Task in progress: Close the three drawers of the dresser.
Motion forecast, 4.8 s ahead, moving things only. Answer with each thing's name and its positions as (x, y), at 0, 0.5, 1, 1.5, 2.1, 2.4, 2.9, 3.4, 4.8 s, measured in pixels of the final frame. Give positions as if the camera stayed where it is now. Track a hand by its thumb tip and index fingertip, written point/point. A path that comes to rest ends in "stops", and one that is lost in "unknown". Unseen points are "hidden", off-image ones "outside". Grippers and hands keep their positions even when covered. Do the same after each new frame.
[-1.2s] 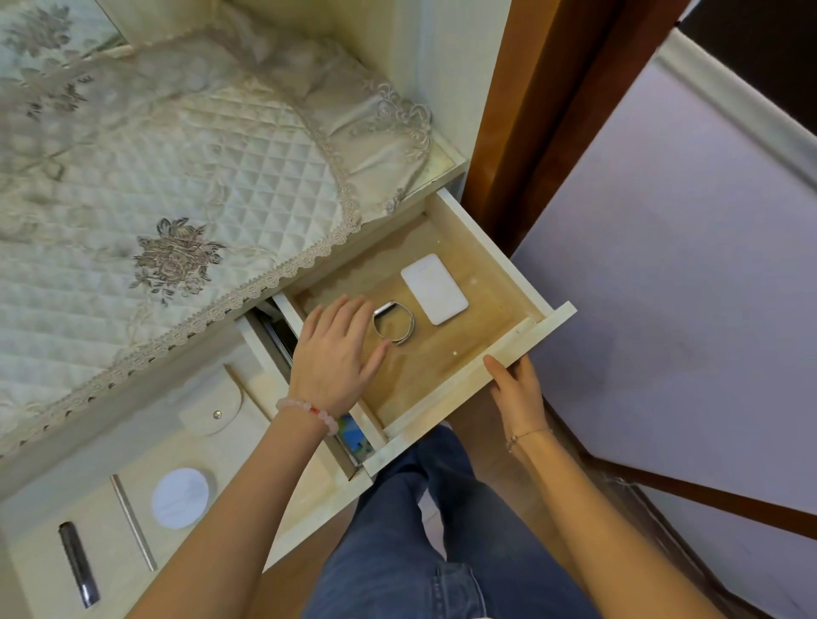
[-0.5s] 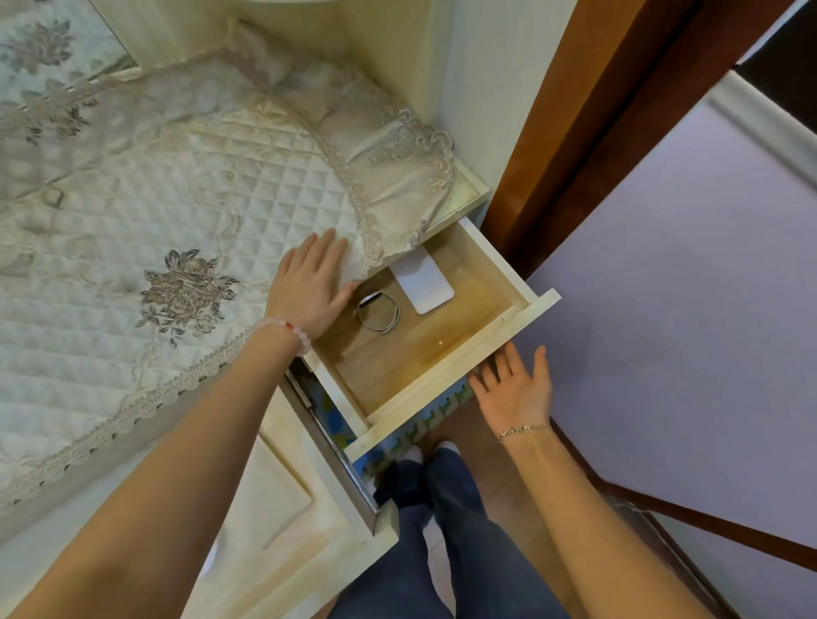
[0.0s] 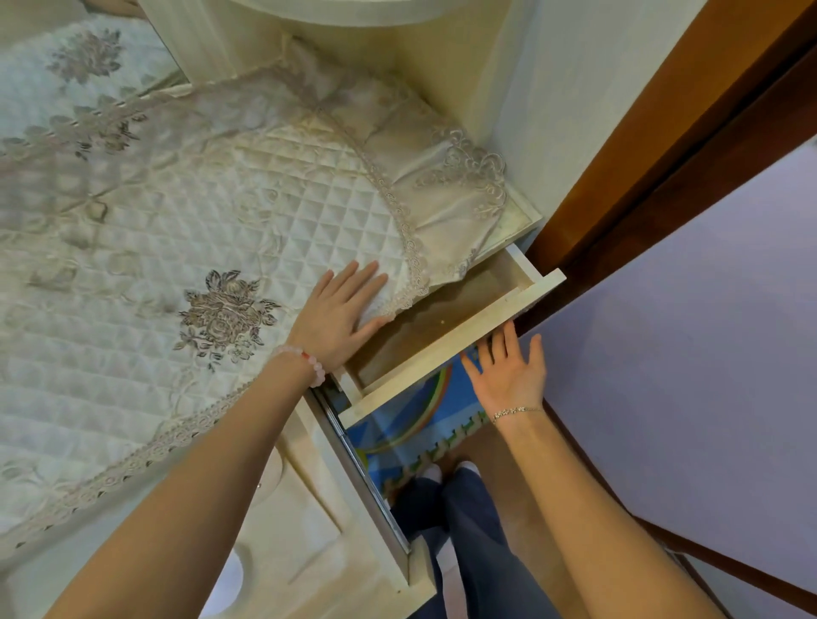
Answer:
small cream drawer with white box and wristband: (447, 332) (473, 283) (431, 307) stops
wide cream drawer with pens, round jar and pouch: (300, 523) (300, 523) (300, 523) (300, 523) (300, 523) (300, 523) (300, 523) (300, 523) (168, 517)
left hand: (385, 313)/(383, 269) (381, 309)/(382, 272) (382, 307)/(379, 271) (352, 427)/(324, 389) outside outside outside outside outside/(144, 569)
right hand: (529, 333)/(497, 321) (491, 283)/(464, 274) (488, 286)/(461, 288) (439, 370)/(439, 302) (364, 538)/(323, 456) (295, 602)/(244, 534) (172, 593)/(135, 529) (171, 585)/(133, 525) (199, 431)/(170, 395)

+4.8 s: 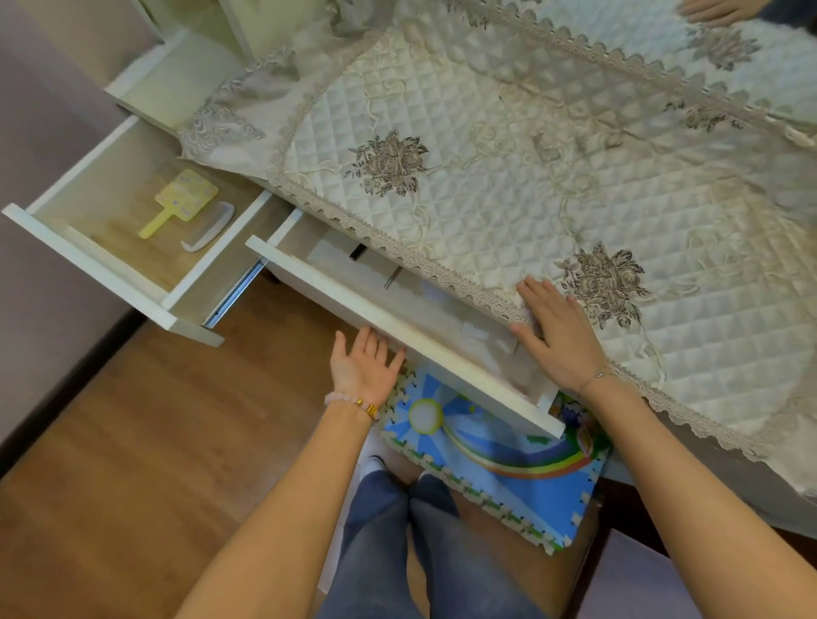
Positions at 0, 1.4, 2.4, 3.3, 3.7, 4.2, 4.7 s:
wide cream drawer with pens, round jar and pouch: (408, 322) (418, 292) stops
small cream drawer with yellow mirror and comb: (147, 232) (147, 232) (147, 232) (147, 232) (147, 232) (151, 211) (181, 197)
left hand: (348, 328)/(375, 327) (316, 356)/(300, 322) (8, 391)/outside (69, 249)/(61, 221) (33, 241)/(75, 260) (48, 225)/(105, 247) (98, 183)/(152, 208)
right hand: (511, 320)/(518, 281) (436, 325)/(448, 273) (102, 357)/(117, 298) (171, 226)/(189, 185) (175, 215)/(193, 177) (214, 173)/(235, 139) (231, 170)/(250, 133)

